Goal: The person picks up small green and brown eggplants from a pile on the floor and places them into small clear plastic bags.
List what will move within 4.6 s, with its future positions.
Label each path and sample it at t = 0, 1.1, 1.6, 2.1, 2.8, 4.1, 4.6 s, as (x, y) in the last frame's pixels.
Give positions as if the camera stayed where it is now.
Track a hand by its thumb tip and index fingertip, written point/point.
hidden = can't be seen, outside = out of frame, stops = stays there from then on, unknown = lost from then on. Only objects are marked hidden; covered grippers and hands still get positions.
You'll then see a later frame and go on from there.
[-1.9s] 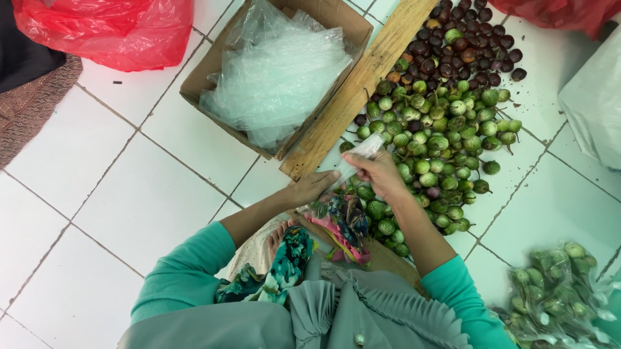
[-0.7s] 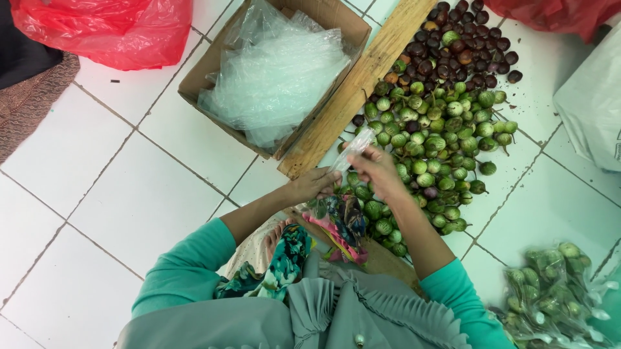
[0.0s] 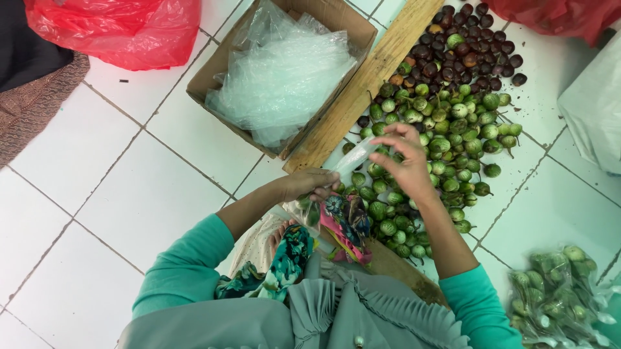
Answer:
small clear plastic bag of eggplants: (320, 190) (316, 195) (314, 197) (312, 192) (302, 190) (318, 169) (319, 168)
left hand: (338, 175)/(334, 190) (347, 180)/(342, 193) (345, 176)/(335, 196) (337, 173)/(337, 189) (325, 163)/(324, 179) (322, 155)/(336, 141) (325, 162)/(321, 157)
right hand: (370, 155)/(372, 141) (363, 168)/(368, 162) (354, 172)/(357, 174) (388, 149)/(389, 148) (343, 211)/(332, 213) (333, 156)/(330, 161) (326, 161)/(326, 156)

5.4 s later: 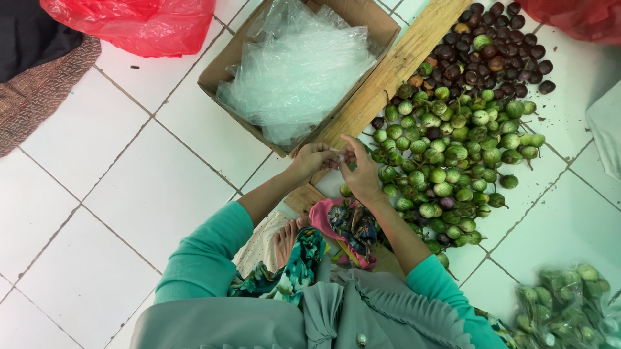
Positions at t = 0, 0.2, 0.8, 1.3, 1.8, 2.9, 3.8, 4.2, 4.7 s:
small clear plastic bag of eggplants: (334, 163) (336, 162) (340, 166) (341, 170) (420, 183) (552, 288) (542, 279) stops
pink patterned cloth: (346, 229) (346, 229) (346, 229) (346, 229) (346, 229) (346, 229) (340, 222) stops
left hand: (337, 156)/(336, 157) (334, 154)/(337, 155) (331, 162)/(339, 154) (336, 153)/(337, 156) (430, 165)/(430, 168) (518, 281)/(528, 271) (313, 92)/(321, 87) (330, 80)/(330, 58) (330, 73)/(337, 62)
right hand: (343, 160)/(345, 136) (345, 158)/(349, 131) (343, 151)/(342, 149) (345, 153)/(341, 152) (436, 170)/(434, 161) (606, 294)/(597, 280) (341, 224)/(337, 215) (349, 222)/(341, 219) (338, 227)/(338, 218)

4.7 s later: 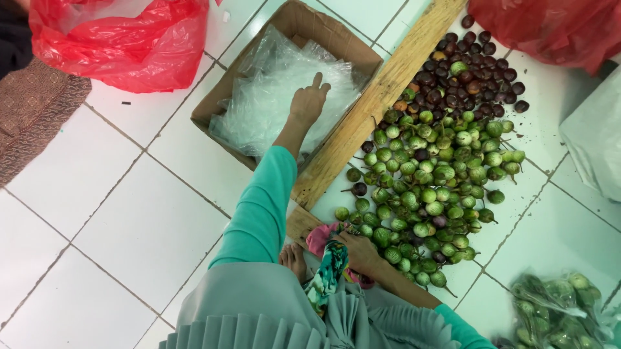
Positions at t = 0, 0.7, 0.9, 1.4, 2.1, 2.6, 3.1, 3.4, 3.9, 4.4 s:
pink patterned cloth: (332, 244) (336, 248) (346, 252) (345, 255) (343, 255) (379, 226) (373, 180) (394, 210) (384, 223) (453, 202)
small clear plastic bag: hidden (319, 63) (440, 170) (372, 175) (343, 185) stops
small green eggplant: hidden hidden hidden hidden (350, 213) (343, 196) (353, 200) (361, 202) (368, 206) (374, 210)
left hand: (318, 100)/(324, 89) (294, 43)/(290, 50) (350, 177)/(350, 180) (341, 183)/(339, 169) (351, 204)/(351, 201) (339, 191)/(340, 184) (353, 188)/(358, 188) (355, 190)/(365, 181) (387, 220)/(385, 217) (369, 205)/(372, 206)
right hand: (333, 252)/(333, 243) (335, 255)/(331, 247) (357, 230)/(351, 224) (437, 184)/(441, 167) (350, 265)/(352, 243) (392, 219)/(391, 212) (375, 204)/(367, 196) (433, 195)/(416, 196) (392, 208)/(394, 208) (478, 194)/(474, 194)

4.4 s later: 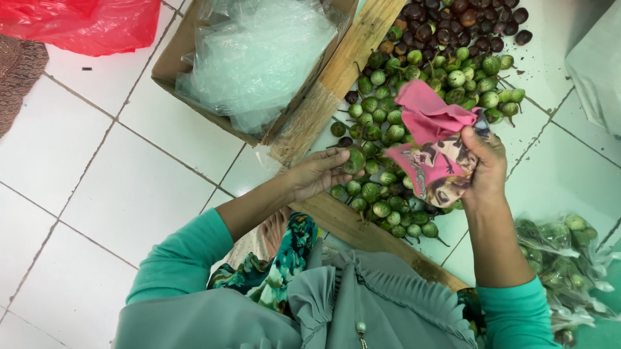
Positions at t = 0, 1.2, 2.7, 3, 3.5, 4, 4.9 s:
pink patterned cloth: (437, 145) (373, 169) (343, 197) (343, 197) (343, 197) (343, 197) (340, 189)
small clear plastic bag: (301, 124) (301, 124) (311, 139) (313, 163) (328, 188) (317, 178) (296, 135)
small green eggplant: (353, 160) hidden (365, 136) (379, 124) (364, 137) (342, 142) (307, 151)
left hand: (346, 156)/(352, 157) (365, 171)/(371, 154) (321, 108)/(328, 105) (343, 121)/(340, 120) (343, 151)/(347, 147) (322, 154)/(330, 152) (268, 125)/(268, 120)
right hand: (462, 132)/(458, 134) (367, 170)/(370, 152) (378, 127)/(370, 126) (400, 117)/(391, 114) (392, 125)/(382, 124) (347, 146)/(350, 148) (323, 227)/(309, 201)

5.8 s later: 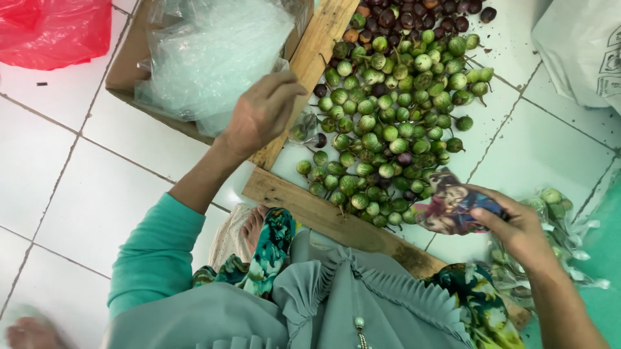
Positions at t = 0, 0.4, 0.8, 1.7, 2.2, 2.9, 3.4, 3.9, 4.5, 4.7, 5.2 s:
pink patterned cloth: (454, 207) (471, 219) (461, 218) (359, 198) (374, 148) (386, 139) (347, 191) (325, 209) (315, 210) stops
small clear plastic bag: (299, 114) (292, 100) (292, 100) (292, 100) (292, 100) (292, 100) (292, 100) (292, 100) (292, 100) (291, 104) (300, 116)
small green eggplant: hidden hidden hidden (344, 179) (338, 153) (343, 168) (332, 174) (283, 178) (300, 75) (286, 53) hidden
left hand: (296, 91)/(302, 89) (336, 150)/(349, 143) (339, 141)/(340, 140) (347, 176)/(350, 177) (328, 149)/(341, 141) (332, 166)/(343, 151) (341, 186)/(341, 149) (283, 184)/(284, 148) (266, 84)/(258, 67) (275, 82)/(269, 77) (297, 104)/(292, 101)
right hand: (475, 213)/(468, 190) (507, 229)/(498, 207) (499, 218)/(482, 204) (368, 188)/(358, 168) (385, 199)/(380, 160) (425, 98)/(418, 94) (341, 165)/(342, 167) (329, 183)/(329, 166) (315, 53)/(314, 66) (302, 30)/(302, 50) (295, 90)/(315, 101)

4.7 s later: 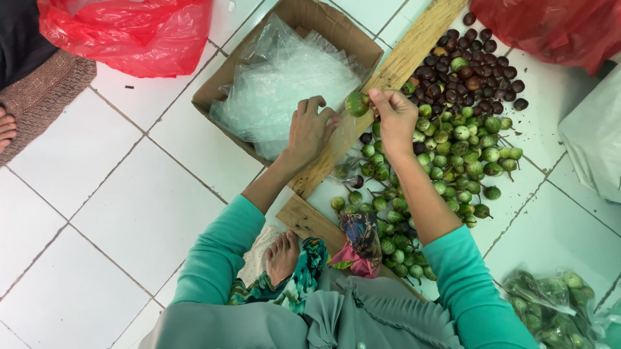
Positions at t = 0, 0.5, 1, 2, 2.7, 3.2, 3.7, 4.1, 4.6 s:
pink patterned cloth: (358, 243) (358, 243) (358, 243) (373, 248) (424, 217) (410, 238) (406, 220) (404, 222) (389, 228)
small clear plastic bag: (343, 145) (351, 157) (350, 160) (335, 151) stops
small dark purple eggplant: (356, 181) (356, 181) (358, 179) (362, 176) hidden hidden hidden hidden (378, 203)
left hand: (335, 125)/(331, 120) (352, 146)/(348, 142) (337, 160)/(333, 157) (356, 174)/(363, 170) (401, 224)/(395, 208) (396, 220)/(400, 229) (399, 199)/(403, 200) (392, 197)/(408, 192) (378, 206)/(381, 204)
right hand: (376, 89)/(371, 104) (353, 134)/(371, 146) (358, 151)/(361, 156) (376, 240)/(366, 227) (414, 234)/(404, 212) (408, 225)/(403, 206) (401, 219)/(396, 201) (415, 225)/(411, 210) (390, 217)/(388, 210)

